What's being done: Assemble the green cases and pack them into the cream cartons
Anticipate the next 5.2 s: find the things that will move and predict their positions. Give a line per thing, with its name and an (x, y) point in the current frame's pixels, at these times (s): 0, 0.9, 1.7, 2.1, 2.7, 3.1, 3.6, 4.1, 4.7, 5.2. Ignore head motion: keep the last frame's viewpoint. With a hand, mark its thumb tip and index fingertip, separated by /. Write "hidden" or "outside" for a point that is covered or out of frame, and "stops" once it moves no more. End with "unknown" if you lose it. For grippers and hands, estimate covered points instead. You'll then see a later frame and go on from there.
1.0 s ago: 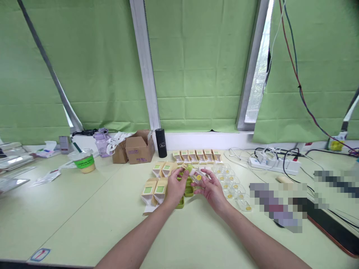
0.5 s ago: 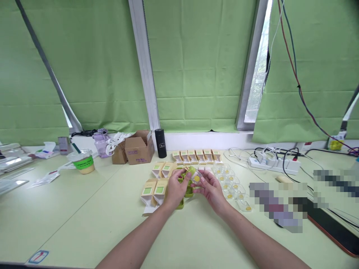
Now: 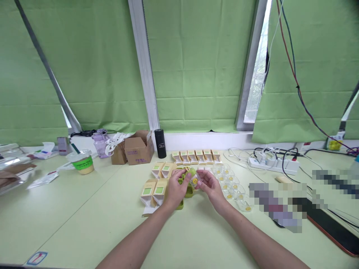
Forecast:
green case with clear cover: (193, 177) (194, 178) (198, 177) (198, 175) (201, 175) (199, 174) (197, 178) (200, 193) (203, 201) (203, 200)
left hand: (190, 173)/(190, 171) (192, 174)/(192, 172) (196, 180)/(194, 170) (195, 179)/(193, 168) (191, 177)/(192, 170) (195, 178)/(192, 168) (198, 184)/(197, 171) (204, 203)/(206, 186) (205, 197)/(205, 185) (180, 169)/(181, 169)
right hand: (197, 181)/(197, 173) (196, 182)/(198, 171) (199, 178)/(200, 171) (203, 176)/(201, 168) (206, 173)/(204, 170) (202, 176)/(207, 167) (197, 182)/(205, 167) (211, 169)/(212, 161) (209, 174)/(207, 166) (209, 175)/(206, 168)

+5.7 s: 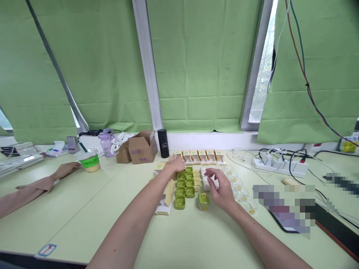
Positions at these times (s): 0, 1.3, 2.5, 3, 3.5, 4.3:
cream carton with green label: hidden (204, 162) (202, 169) (202, 178) (200, 175) (198, 169)
right hand: (210, 179)/(205, 172) (212, 165)/(210, 163) (206, 178)/(206, 161) (212, 178)/(210, 165) (213, 179)/(212, 166) (211, 180)/(205, 169)

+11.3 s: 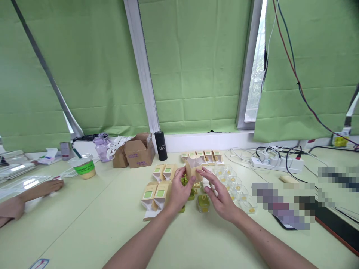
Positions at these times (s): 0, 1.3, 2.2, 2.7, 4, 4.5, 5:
green case with clear cover: (203, 203) (216, 173) (216, 174) (216, 174) (206, 189) (205, 193) (204, 194)
cream carton with green label: (194, 167) (203, 190) (206, 199) stops
left hand: (195, 175)/(191, 167) (199, 198)/(199, 184) (198, 197)/(201, 198) (199, 190)/(201, 184) (192, 195)/(198, 175) stops
right hand: (206, 187)/(199, 173) (215, 175)/(216, 166) (215, 176)/(217, 166) (216, 176)/(217, 166) (207, 195)/(205, 185) (206, 199)/(205, 192) (207, 189)/(205, 193)

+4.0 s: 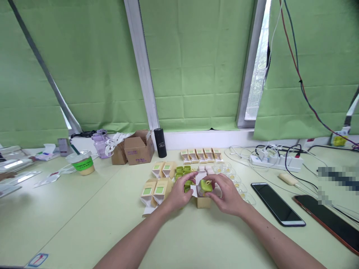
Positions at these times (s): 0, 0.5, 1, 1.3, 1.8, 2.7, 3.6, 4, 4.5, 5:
green case with clear cover: (205, 187) (204, 190) (203, 192) (203, 193) (204, 194) (204, 194) (204, 194) hidden hidden hidden
left hand: (191, 192)/(198, 173) (191, 193)/(197, 173) (192, 192)/(198, 172) (192, 192)/(198, 173) (193, 190)/(198, 173) (197, 190)/(198, 175) (196, 190)/(198, 177) (197, 190)/(197, 178) (196, 190)/(195, 178) (197, 189)/(200, 187)
right hand: (207, 192)/(205, 182) (205, 196)/(204, 189) (206, 187)/(204, 190) (204, 188)/(203, 192) (208, 184)/(204, 188) (213, 182)/(210, 173) (207, 185)/(207, 176) (205, 187)/(206, 175) (205, 187)/(206, 175) (211, 186)/(207, 180)

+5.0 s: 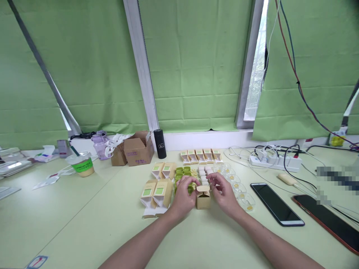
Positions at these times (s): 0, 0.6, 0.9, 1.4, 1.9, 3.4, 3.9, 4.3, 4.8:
cream carton with green label: (203, 197) (203, 198) (203, 198) (203, 198) (203, 198) (206, 196) (206, 195) (208, 197) (177, 148)
left hand: (197, 190)/(200, 188) (199, 193)/(201, 191) (198, 195)/(201, 194) (196, 195)/(198, 196) (196, 197)/(197, 198) (195, 192)/(201, 193) (200, 193)/(204, 186) (203, 202)/(213, 189) (177, 150)/(180, 142)
right hand: (211, 186)/(207, 181) (209, 192)/(209, 193) (210, 195)/(209, 196) (211, 196)/(212, 198) (211, 199)/(211, 200) (217, 194)/(205, 182) (219, 182)/(212, 174) stops

